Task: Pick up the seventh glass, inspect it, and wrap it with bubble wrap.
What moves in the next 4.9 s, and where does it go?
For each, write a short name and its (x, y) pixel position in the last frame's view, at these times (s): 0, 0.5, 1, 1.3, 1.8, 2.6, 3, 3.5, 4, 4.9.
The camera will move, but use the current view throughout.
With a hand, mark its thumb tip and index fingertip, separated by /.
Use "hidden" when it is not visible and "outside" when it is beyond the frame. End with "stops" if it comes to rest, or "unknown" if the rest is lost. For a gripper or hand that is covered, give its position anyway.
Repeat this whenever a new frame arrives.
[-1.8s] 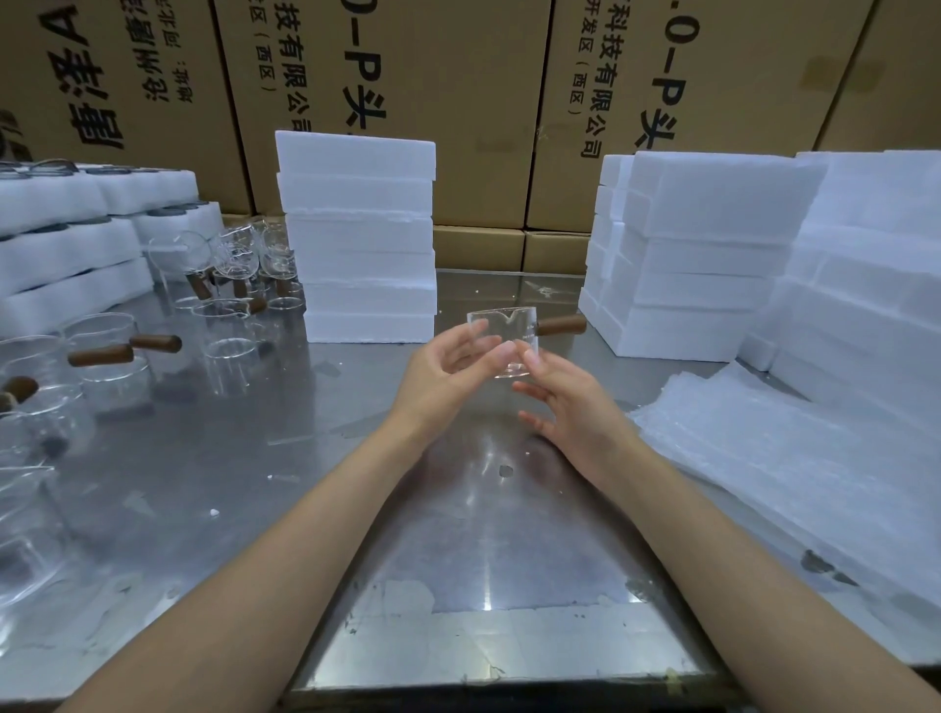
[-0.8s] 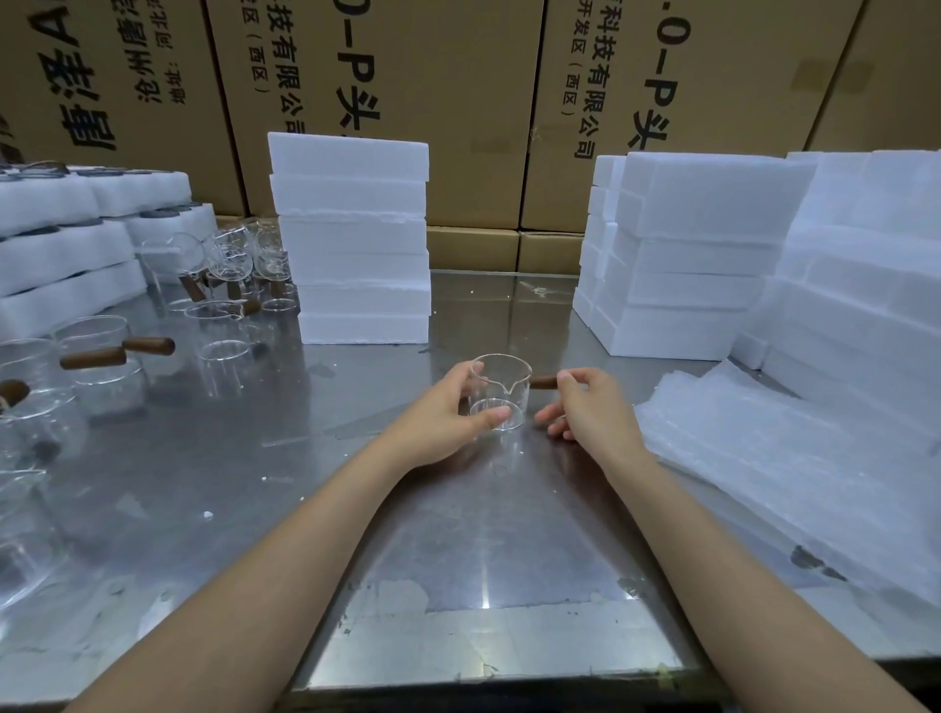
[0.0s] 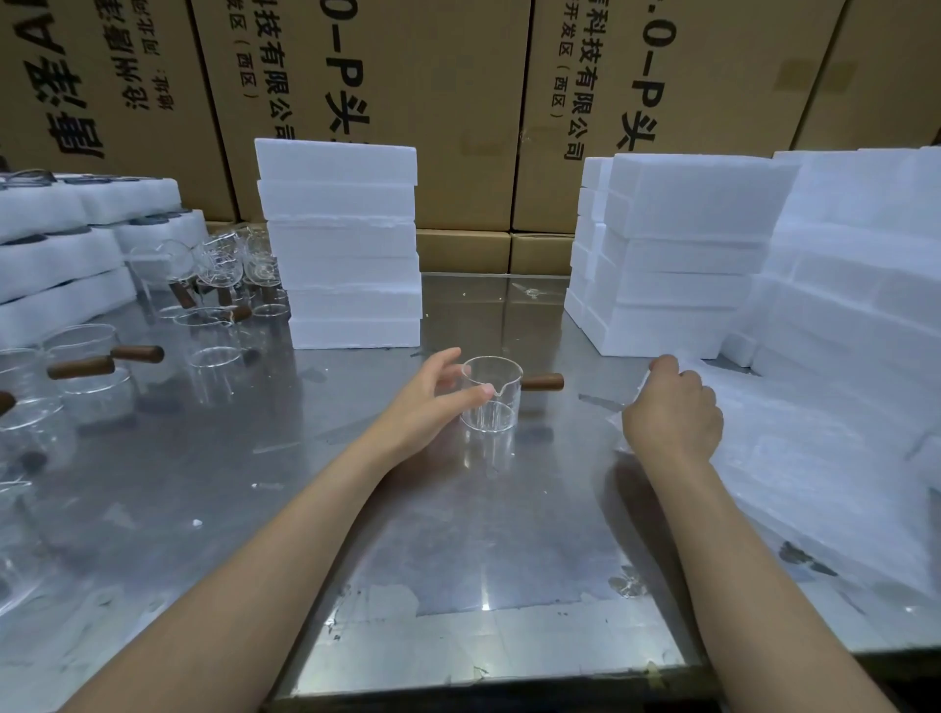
small glass cup with wooden handle: (491, 394) (492, 397) (492, 397) (492, 397) (492, 397) (492, 397) (492, 397) (474, 399) (458, 401) (495, 378)
bubble wrap pouch: (787, 456) (645, 318) (510, 339) (491, 343) (496, 346) (499, 336) (499, 357) (462, 336) (474, 334) (498, 344)
left hand: (494, 387)/(463, 346) (470, 332)/(464, 316) (460, 340)/(465, 324) (434, 334)/(445, 309) (418, 309)/(405, 286) (510, 354)/(499, 297) (459, 337)/(467, 339) (402, 318)/(391, 307) (422, 347)/(434, 311) (509, 398)/(514, 299)
right hand: (656, 407)/(664, 373) (565, 354)/(528, 320) (467, 400)/(442, 402) (582, 333)/(573, 328) (571, 323)/(574, 340) (534, 341)/(520, 339) (545, 347)/(529, 330) (538, 355)/(536, 376) (509, 372)/(512, 401) (513, 357)/(507, 349)

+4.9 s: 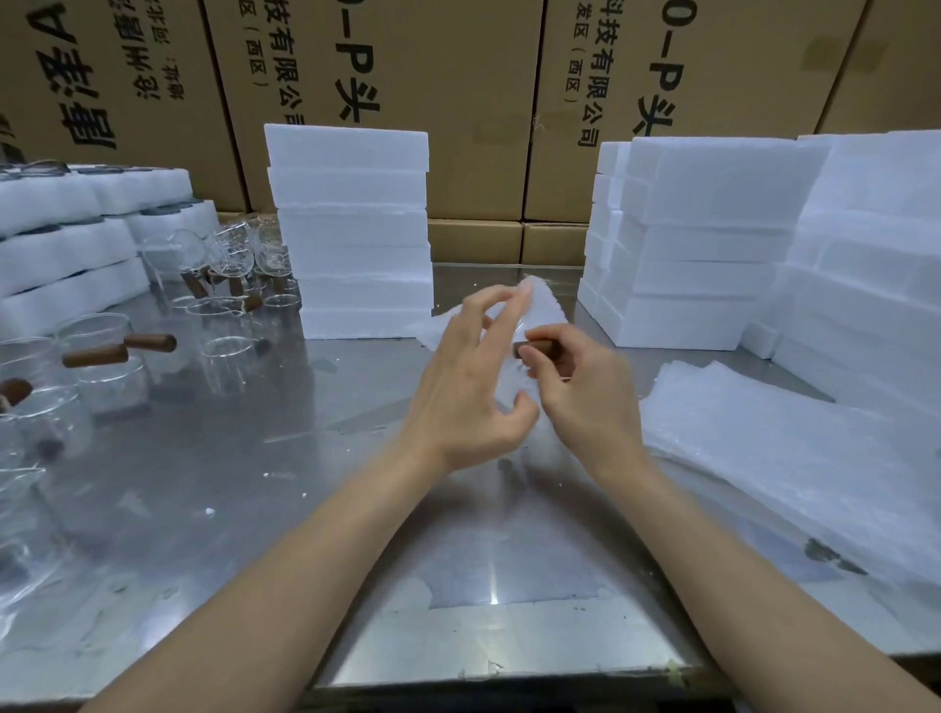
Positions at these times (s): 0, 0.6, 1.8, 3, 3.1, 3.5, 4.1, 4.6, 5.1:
small glass cup with wooden handle: (509, 368) (499, 359) (510, 355) (513, 359) (514, 357) (512, 364) (504, 368) (450, 335) (501, 388)
bubble wrap pouch: (515, 331) (519, 366) (532, 355) (550, 371) (554, 375) (546, 364) (545, 366) (469, 291) (527, 329)
left hand: (523, 389)/(529, 286) (478, 310)/(487, 272) (485, 360)/(478, 307) (486, 378)/(453, 233) (479, 381)/(482, 246) (484, 386)/(492, 321) (523, 400)/(512, 334) (454, 312)/(452, 325) (515, 401)/(513, 379)
right hand: (527, 347)/(521, 339) (537, 366)/(526, 344) (556, 345)/(529, 332) (567, 371)/(577, 373) (574, 375)/(584, 379) (567, 352)/(553, 345) (544, 345)/(523, 347) (559, 320)/(566, 332) (589, 307)/(574, 319)

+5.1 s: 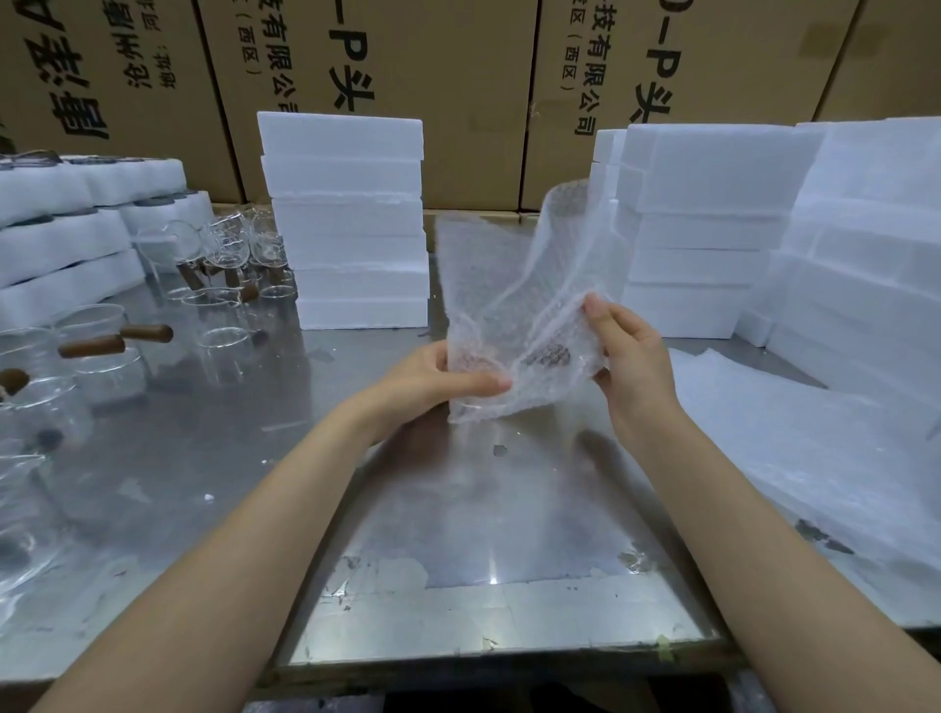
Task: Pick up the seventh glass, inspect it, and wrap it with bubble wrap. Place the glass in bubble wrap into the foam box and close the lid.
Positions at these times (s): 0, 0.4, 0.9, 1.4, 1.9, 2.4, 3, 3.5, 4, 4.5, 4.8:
small glass cup with wooden handle: (496, 375) (498, 391) (488, 399) (487, 398) (488, 398) (496, 391) (484, 394) (481, 395) (498, 407) stops
bubble wrap pouch: (522, 316) (513, 332) (487, 352) (482, 358) (483, 369) (497, 385) (484, 388) (481, 391) (502, 404) stops
left hand: (510, 387)/(508, 367) (512, 418)/(522, 374) (518, 396)/(531, 350) (506, 365)/(514, 340) (506, 353)/(480, 327) (528, 375)/(479, 392) (504, 388)/(482, 399) (487, 375)/(473, 377) (401, 282)/(413, 268) (269, 135)/(242, 148) (279, 146)/(290, 166)
right hand: (583, 294)/(568, 307) (549, 318)/(535, 325) (508, 359)/(498, 360) (499, 340)/(508, 314) (499, 355)/(503, 377) (538, 330)/(505, 367) (507, 355)/(503, 385) (490, 355)/(474, 380) (532, 300)/(494, 342) (447, 143)/(441, 168) (417, 133)/(405, 169)

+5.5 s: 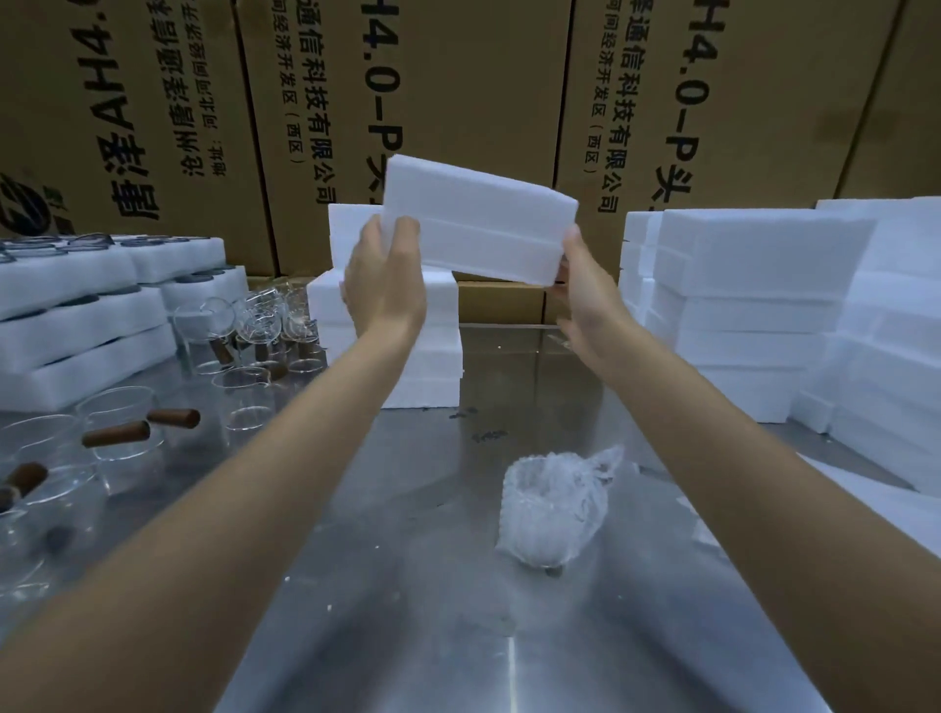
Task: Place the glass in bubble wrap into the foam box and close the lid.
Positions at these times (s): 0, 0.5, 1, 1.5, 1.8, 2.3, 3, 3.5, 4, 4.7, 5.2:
small glass cup with wooden handle: (548, 512) (548, 512) (548, 512) (548, 512) (548, 512) (565, 507) (543, 434) (540, 437) hidden hidden hidden
bubble wrap pouch: (554, 507) (554, 507) (554, 507) (554, 507) (554, 507) (574, 503) (554, 427) (543, 436) hidden hidden hidden
white foam box lid: (482, 198) (578, 396) (575, 418) (596, 381) (646, 333) (659, 340) (661, 342) (615, 378) (577, 415) (573, 426) (577, 425)
white foam box base: (476, 247) (587, 451) (625, 492) (653, 485) (653, 485) (653, 485) (653, 485) (653, 485) (653, 485) (606, 509) (615, 508)
left hand: (406, 217)/(424, 226) (513, 391)/(515, 414) (501, 394)/(489, 445) (532, 391)/(496, 443) (572, 447)/(564, 420) (613, 518)/(590, 448) (567, 442)/(555, 393) (585, 435)/(556, 388) (514, 389)/(506, 385) (517, 397)/(501, 399) (534, 397)/(471, 369)
right hand: (570, 228)/(544, 246) (672, 380)/(636, 403) (661, 401)/(643, 432) (686, 366)/(661, 372) (719, 380)/(702, 384) (732, 388)/(714, 393) (735, 391)/(723, 398) (704, 380)/(701, 389) (667, 388)/(658, 407) (652, 399)/(657, 425) (649, 399)/(652, 422)

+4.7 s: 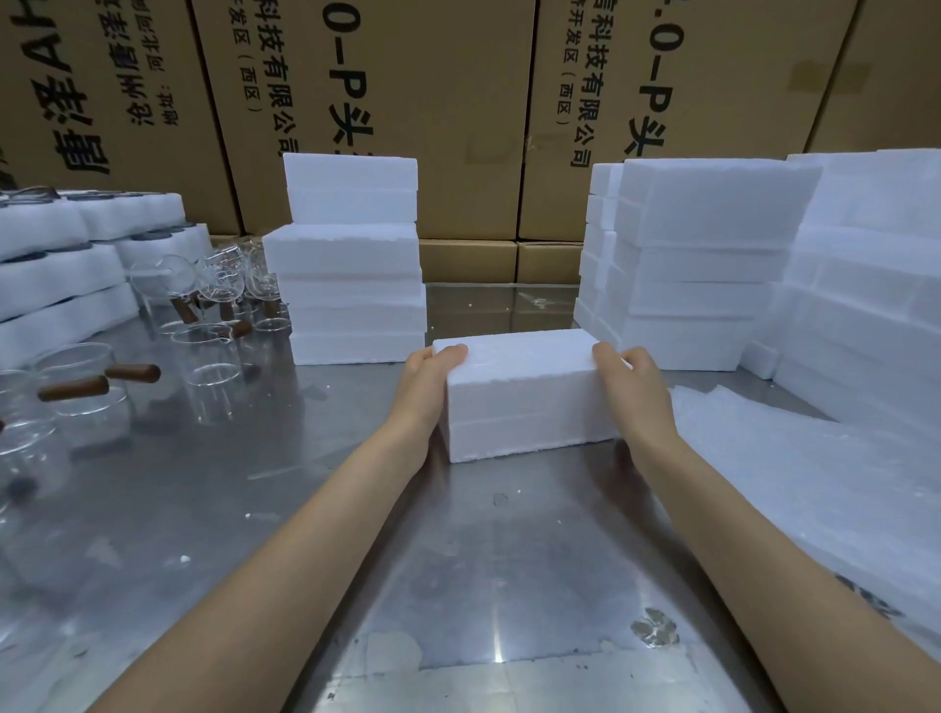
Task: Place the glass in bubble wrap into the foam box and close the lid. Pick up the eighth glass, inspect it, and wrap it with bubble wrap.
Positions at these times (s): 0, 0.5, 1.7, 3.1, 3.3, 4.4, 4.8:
white foam box lid: (523, 370) (526, 369) (522, 297) stops
white foam box base: (529, 432) (537, 431) (522, 324) (532, 321) (532, 322) stops
left hand: (472, 346)/(461, 350) (485, 343)/(429, 319) (511, 317)/(468, 277) (504, 309)/(463, 295) (501, 310)/(464, 297) (506, 405)/(513, 390) (462, 465)/(440, 443)
right hand: (602, 345)/(608, 370) (601, 346)/(603, 368) (562, 310)/(585, 306) (571, 325)/(589, 318) (569, 324)/(587, 317) (521, 399)/(514, 388) (516, 428)/(498, 430)

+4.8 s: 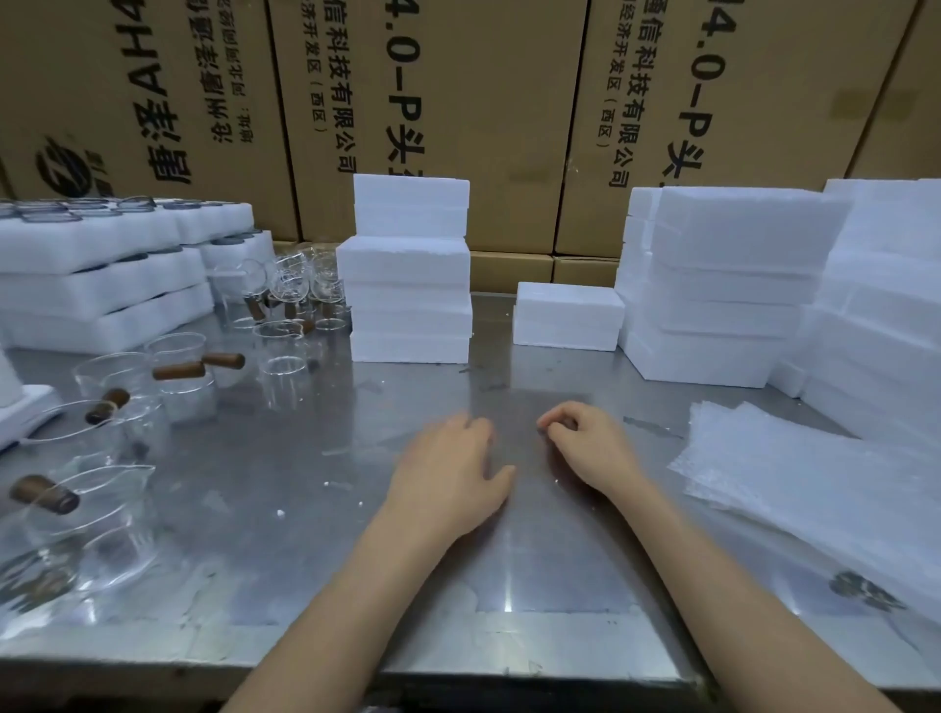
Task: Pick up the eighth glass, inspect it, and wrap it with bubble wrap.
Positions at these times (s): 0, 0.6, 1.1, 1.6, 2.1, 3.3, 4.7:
small glass cup with wooden handle: (100, 526) (100, 526) (449, 408) (533, 435) (557, 417) (549, 389) (550, 395)
left hand: (507, 454)/(487, 434) (185, 498)/(90, 430) (475, 430)/(472, 330) (564, 445)/(547, 329) (571, 437)/(556, 310) (580, 417)/(565, 363) (576, 418)/(563, 359)
right hand: (552, 427)/(537, 428) (554, 424)/(536, 430) (556, 387)/(543, 397) (574, 361)/(561, 401) (570, 366)/(564, 401) (598, 355)/(598, 419) (605, 358)/(586, 423)

